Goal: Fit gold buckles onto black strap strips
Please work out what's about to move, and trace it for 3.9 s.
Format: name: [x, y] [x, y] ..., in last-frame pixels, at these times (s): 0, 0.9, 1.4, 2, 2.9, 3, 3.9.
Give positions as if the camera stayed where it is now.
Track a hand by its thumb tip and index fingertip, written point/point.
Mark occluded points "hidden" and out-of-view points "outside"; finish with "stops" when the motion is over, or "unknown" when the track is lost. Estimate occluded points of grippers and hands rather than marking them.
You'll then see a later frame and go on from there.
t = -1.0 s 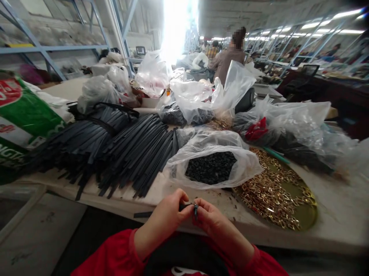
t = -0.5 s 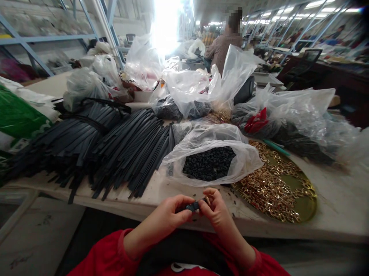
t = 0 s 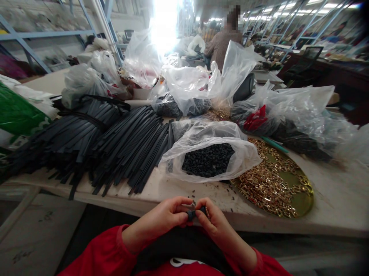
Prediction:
black strap strip: [189, 215] [192, 223] [195, 221] [197, 187] [189, 184] stops
black strap strip: hidden hidden hidden hidden [178, 215] [182, 226] [189, 209]
left hand: [193, 220]/[199, 206] [193, 226]/[190, 242] [197, 225]/[197, 237] [171, 172]/[170, 175] [152, 233]/[154, 230] [153, 243]/[155, 240] [184, 215]/[186, 218]
right hand: [197, 212]/[197, 213] [198, 220]/[197, 224] [199, 225]/[193, 216] [225, 188]/[225, 184] [214, 183]/[206, 181] [206, 186]/[207, 193] [212, 160]/[208, 160]

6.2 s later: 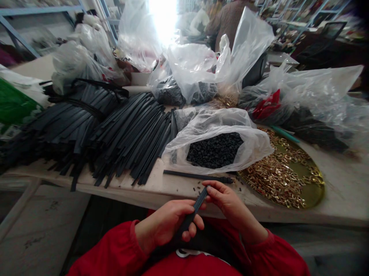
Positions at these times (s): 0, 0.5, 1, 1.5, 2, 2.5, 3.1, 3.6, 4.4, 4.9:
black strap strip: [190, 215] [190, 207] [187, 216] [184, 219] [184, 219] [184, 220] [184, 220] [185, 216] [194, 209] [201, 186]
small black keeper loop: [206, 189] [207, 188] [204, 194] [202, 195] [201, 195] [201, 196] [201, 197] [201, 197] [199, 205] [202, 186]
left hand: [197, 209]/[207, 207] [194, 200]/[192, 211] [192, 208]/[198, 214] [189, 207]/[199, 213] [189, 207]/[198, 214] [189, 208]/[199, 216] [191, 209]/[198, 214] [192, 206]/[191, 215] [196, 210]/[192, 221] [207, 189]/[202, 186]
right hand: [208, 188]/[203, 184] [209, 188]/[205, 183] [204, 192]/[205, 190] [202, 193]/[203, 191] [201, 193]/[202, 192] [202, 194]/[202, 193] [203, 194]/[199, 193] [203, 193]/[199, 193] [202, 203]/[201, 202] [214, 193]/[212, 188]

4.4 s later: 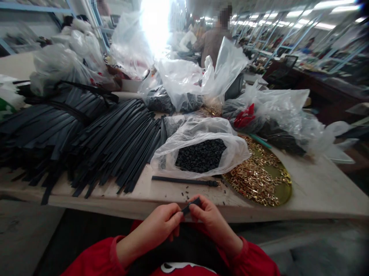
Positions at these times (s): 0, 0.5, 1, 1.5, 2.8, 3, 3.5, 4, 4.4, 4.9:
black strap strip: [183, 212] [189, 190] [188, 197] [184, 197] [186, 201] [184, 203] [187, 205] [187, 206] [184, 205] [186, 199]
gold buckle: hidden hidden hidden [195, 199] [195, 195] [190, 200] [188, 208] [187, 209] [184, 204] [186, 198]
small black keeper loop: [188, 209] [191, 190] [190, 197] hidden hidden hidden hidden hidden hidden hidden
left hand: [185, 213]/[181, 225] [195, 191]/[191, 189] [193, 199]/[190, 206] [197, 199]/[190, 205] [189, 206]/[187, 214] [190, 207]/[189, 214] [191, 209]/[187, 216] [190, 208]/[184, 214] [185, 208]/[179, 212] [187, 201]/[180, 205]
right hand: [190, 205]/[190, 205] [202, 195]/[201, 191] [240, 172]/[239, 174] [199, 206]/[195, 205] [198, 195]/[199, 196] [193, 198]/[194, 199] [191, 208]/[189, 207] [189, 209]/[190, 208] [189, 207]/[190, 209] [189, 202]/[190, 204]

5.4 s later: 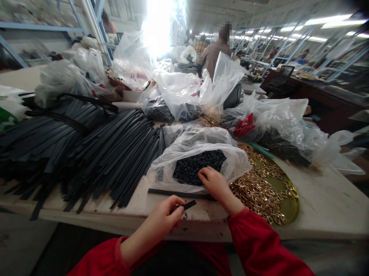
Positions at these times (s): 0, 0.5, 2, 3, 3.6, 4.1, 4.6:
black strap strip: [180, 208] [179, 203] [174, 221] [178, 230] [183, 250] [183, 253] [176, 220]
gold buckle: [184, 210] [180, 206] [176, 219] [191, 225] hidden hidden [210, 217]
small black keeper loop: hidden [202, 172] [182, 222] [180, 231] [185, 250] [185, 253] [199, 220]
left hand: [183, 208]/[185, 208] [182, 202]/[177, 208] [176, 222]/[175, 216] [181, 239]/[184, 221] [185, 251]/[187, 239] [184, 261]/outside [192, 225]/[191, 222]
right hand: [201, 175]/[201, 178] [202, 175]/[203, 177] [191, 211]/[183, 216] [183, 228]/[185, 230] [187, 245]/[187, 248] [189, 251]/[184, 250] [206, 215]/[201, 214]

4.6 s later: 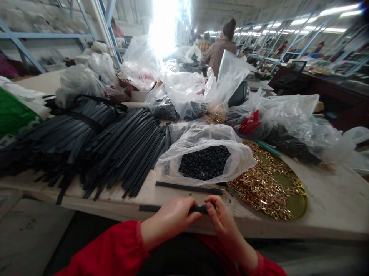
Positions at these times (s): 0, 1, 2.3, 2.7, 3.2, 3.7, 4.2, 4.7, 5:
black strap strip: [182, 209] [187, 191] stops
black strap strip: hidden hidden [174, 206] [175, 207] [174, 210] [172, 217] [186, 180] [185, 187] [182, 193]
small black keeper loop: hidden hidden hidden hidden hidden hidden [200, 172] [198, 181] [195, 190]
left hand: [197, 213]/[196, 211] [134, 160]/[134, 160] [185, 192]/[189, 197] [184, 194]/[188, 198] [183, 201]/[186, 204] [182, 207]/[186, 205] [188, 180]/[190, 183] [185, 189]/[187, 194] [182, 193]/[181, 203]
right hand: [210, 205]/[206, 204] [206, 206]/[205, 201] [199, 171]/[197, 171] [200, 171]/[201, 171] [202, 173]/[201, 171] [203, 172]/[200, 172] [201, 171]/[200, 172] [196, 185]/[197, 183] [194, 192]/[194, 190]

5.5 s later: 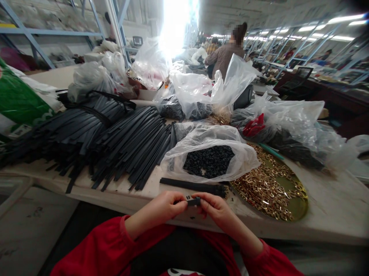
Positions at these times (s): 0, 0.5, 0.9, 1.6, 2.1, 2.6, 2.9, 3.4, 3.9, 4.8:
black strap strip: [188, 202] [191, 207] [194, 195] [198, 201] [186, 198] [187, 199] [184, 201] [190, 203] [192, 205] [190, 175]
gold buckle: hidden hidden hidden [231, 187] [196, 203] [195, 201] [198, 195] [193, 203] [192, 205] [191, 175]
left hand: [186, 203]/[182, 214] [194, 210]/[198, 216] [197, 196]/[197, 201] [202, 202]/[200, 209] [191, 200]/[189, 205] [191, 200]/[189, 209] [190, 201]/[190, 211] [197, 206]/[192, 211] [197, 207]/[188, 211] [192, 176]/[190, 181]
right hand: [199, 200]/[193, 198] [200, 199]/[199, 201] [227, 184]/[225, 187] [235, 185]/[232, 184] [192, 210]/[190, 196] [194, 203]/[194, 200] [200, 196]/[200, 193] [198, 199]/[194, 205] [195, 205]/[196, 211] [201, 170]/[203, 172]

